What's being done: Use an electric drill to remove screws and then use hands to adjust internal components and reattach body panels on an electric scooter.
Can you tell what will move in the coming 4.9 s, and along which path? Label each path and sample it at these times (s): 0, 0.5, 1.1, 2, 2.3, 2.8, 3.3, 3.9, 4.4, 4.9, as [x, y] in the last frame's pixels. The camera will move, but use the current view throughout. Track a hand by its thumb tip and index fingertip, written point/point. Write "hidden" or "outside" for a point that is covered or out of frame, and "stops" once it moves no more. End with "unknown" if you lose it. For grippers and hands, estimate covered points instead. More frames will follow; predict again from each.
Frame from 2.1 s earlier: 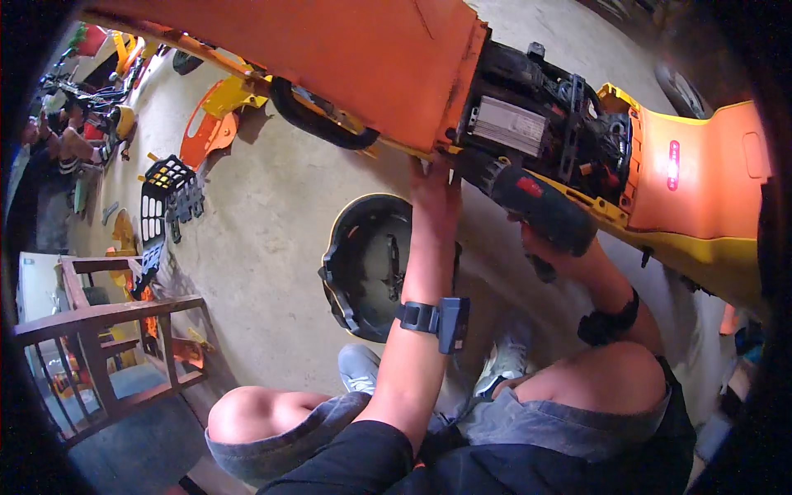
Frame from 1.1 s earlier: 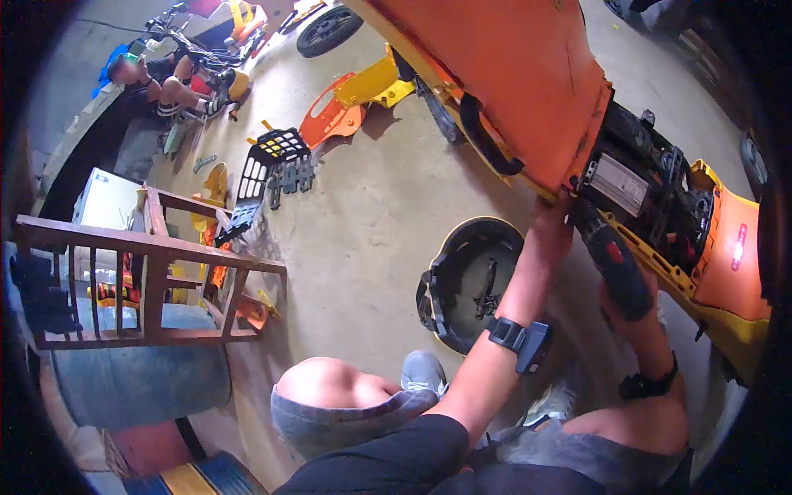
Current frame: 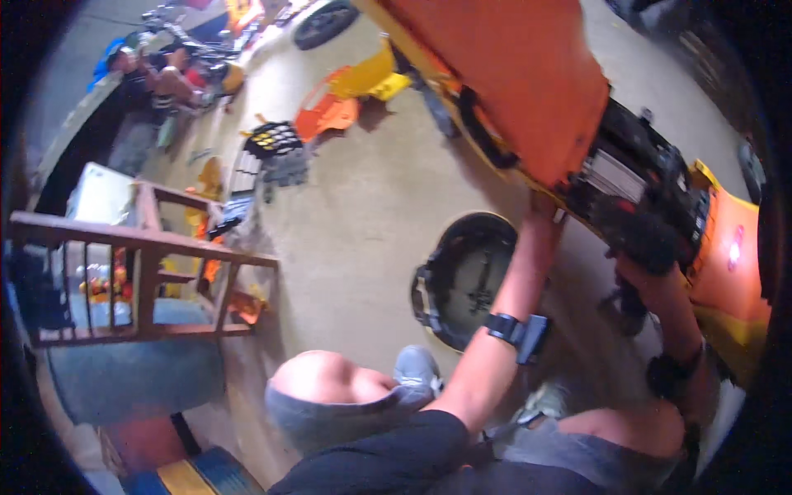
black and blue cordless drill: [637, 238] [630, 228] [630, 238] [622, 236] [629, 221] [649, 258] [618, 258] [629, 261] stops
left hand: [547, 204]/[539, 188] [535, 193]/[525, 179] [547, 194]/[534, 178] [550, 199]/[539, 181] [540, 193]/[536, 178] [525, 192]/[531, 179] [535, 185]/[525, 171] [549, 198]/[535, 177] [537, 209]/[553, 202] [585, 209]/[618, 212]
right hand: [613, 264]/[609, 247] [616, 253]/[611, 231] [611, 264]/[609, 244] [601, 268]/[602, 241] [617, 249]/[612, 220] [631, 280]/[629, 245] [604, 283]/[606, 248] [610, 288]/[614, 248] [613, 289]/[612, 245] [620, 284]/[635, 242]

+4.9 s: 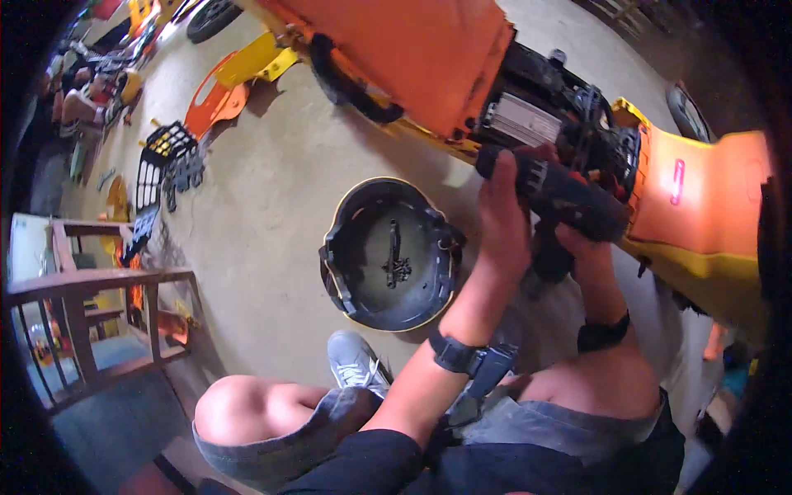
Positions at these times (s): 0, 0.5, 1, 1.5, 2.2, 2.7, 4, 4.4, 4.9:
black and blue cordless drill: [567, 202] [558, 198] [553, 191] [552, 167] [566, 174] [607, 201] [570, 209] [579, 216] [572, 218]
left hand: [496, 152]/[538, 152] [475, 144]/[525, 139] [472, 125]/[506, 113] [459, 117]/[514, 112] [481, 124]/[501, 125] [464, 135]/[455, 129] [452, 143]/[443, 125] [456, 139]/[441, 136] [452, 130]/[431, 134]
right hand: [553, 231]/[564, 183] [544, 239]/[544, 192] [538, 222]/[536, 196] [537, 196]/[533, 176] [544, 207]/[542, 173] [586, 234]/[584, 185] [552, 241]/[550, 204] [551, 247]/[549, 211] [549, 248]/[550, 211]

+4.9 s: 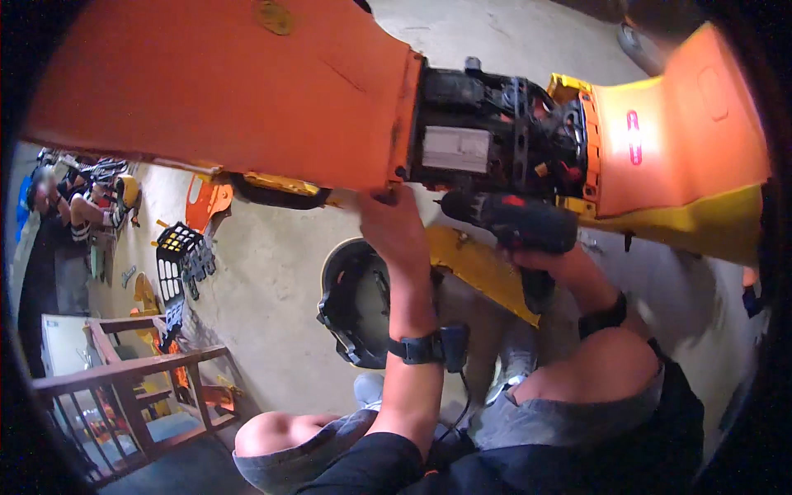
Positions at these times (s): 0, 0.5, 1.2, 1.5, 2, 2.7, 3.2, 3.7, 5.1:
black and blue cordless drill: [522, 225] [513, 256] [591, 309] [603, 303] [601, 296] [609, 297] stops
long yellow side panel: [480, 269] [480, 269] [480, 269] [480, 269] [473, 263] [510, 260] [482, 236] [494, 229] [492, 204]
left hand: [388, 184]/[375, 192] [362, 262]/[366, 264] [513, 294]/[508, 289] [486, 286]/[470, 291] [458, 268]/[454, 273] [500, 244]/[496, 248] [396, 215]/[376, 215] [402, 218]/[407, 213] [385, 200]/[379, 185]
right hand: [508, 261]/[498, 226] [520, 285]/[501, 242] [600, 310]/[600, 285] [614, 323]/[620, 292] [590, 317]/[616, 282] [557, 300]/[573, 262] [550, 270]/[553, 247] [546, 260]/[546, 242] [553, 208]/[525, 211]

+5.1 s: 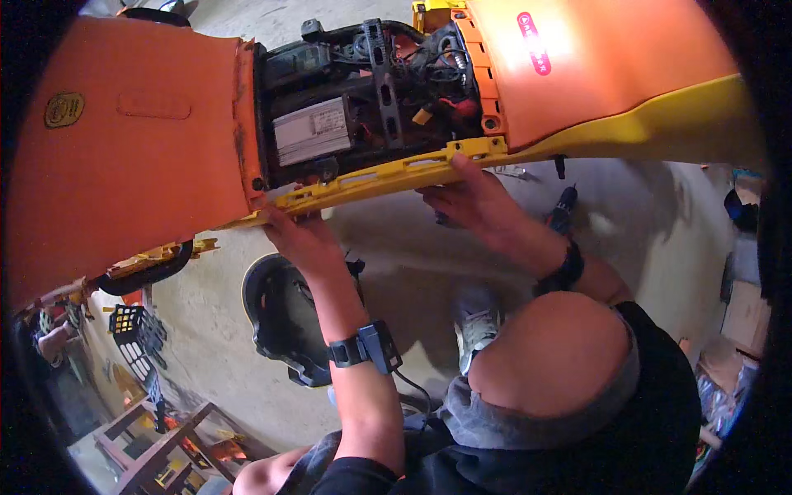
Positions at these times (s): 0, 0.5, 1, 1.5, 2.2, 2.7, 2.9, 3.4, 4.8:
long yellow side panel: [365, 182] [362, 185] [376, 178] [383, 174] [357, 184] [360, 183] [364, 182] [356, 184] [333, 190]
left hand: [265, 212]/[261, 193] [253, 217]/[264, 190] [258, 213]/[265, 184] [280, 196]/[286, 185] [405, 153]/[353, 166] [412, 156]/[359, 166] [407, 159]/[361, 171] [409, 156]/[350, 178] [238, 189]/[214, 189]
right hand: [459, 152]/[429, 163] [433, 158]/[413, 166] [450, 162]/[425, 164] [453, 161]/[431, 160] [459, 161]/[430, 164] [464, 163]/[433, 169] [460, 163]/[430, 169] [459, 161]/[427, 169] [450, 144]/[427, 157]

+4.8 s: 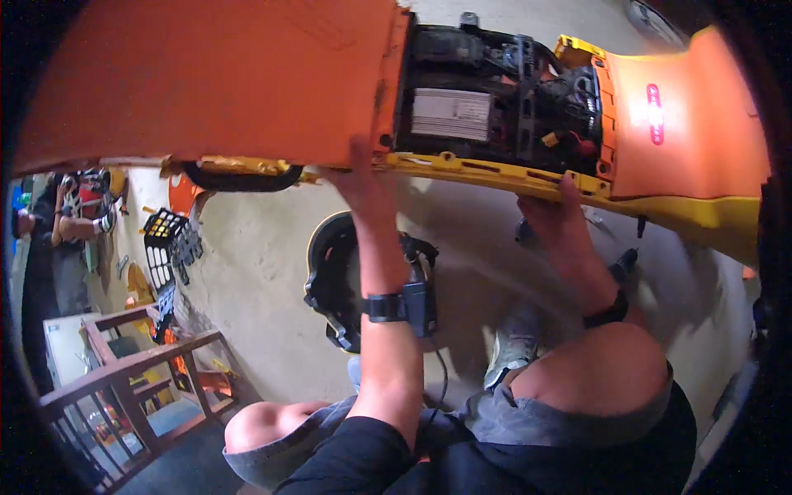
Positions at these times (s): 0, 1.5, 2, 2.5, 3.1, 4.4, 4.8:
long yellow side panel: [464, 171] [484, 176] [476, 169] [487, 158] [481, 165] [472, 166] [468, 167]
yellow helmet with black lining: [350, 280] [350, 280] [350, 280] [350, 280] [445, 263] [489, 281] [493, 275]
left hand: [368, 133]/[338, 124] [358, 136]/[345, 121] [391, 126]/[366, 116] [421, 107]/[369, 107] [385, 124]/[378, 114] [389, 120]/[363, 104] [379, 128]/[343, 105]
right hand: [571, 173]/[543, 175] [572, 185]/[546, 180] [579, 267]/[567, 245] [500, 276]/[504, 263] [510, 292]/[487, 286] [493, 300]/[496, 291] [493, 317]/[491, 310]

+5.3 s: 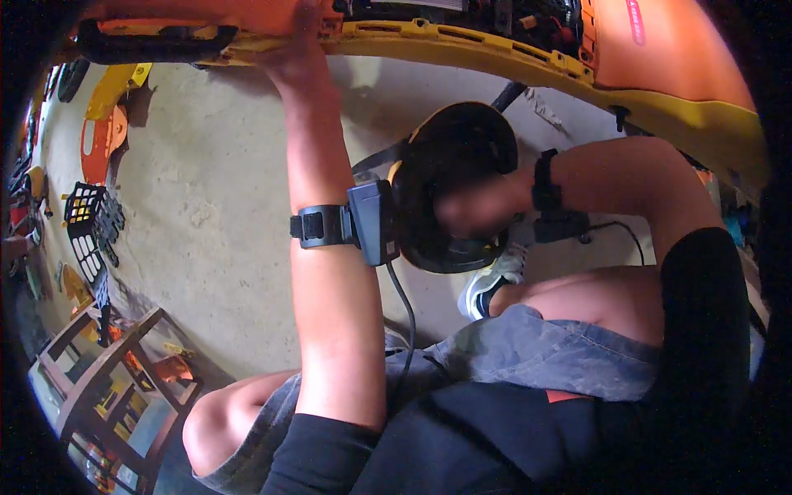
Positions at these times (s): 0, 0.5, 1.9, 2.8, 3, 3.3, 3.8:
yellow helmet with black lining: [453, 186] [454, 186] [393, 199] [406, 190] [412, 193] stops
left hand: [319, 2]/[245, 4] outside [275, 14]/[276, 13] [302, 9]/[276, 4] [309, 8]/[282, 2] [309, 18]/[293, 12] [314, 10]/[297, 11]
right hand: [451, 228]/[447, 224] [480, 219]/[471, 215] [393, 120]/[391, 86] [474, 230]/[452, 222] [454, 226]/[450, 216] [406, 188]/[405, 183] [407, 188]/[404, 182]

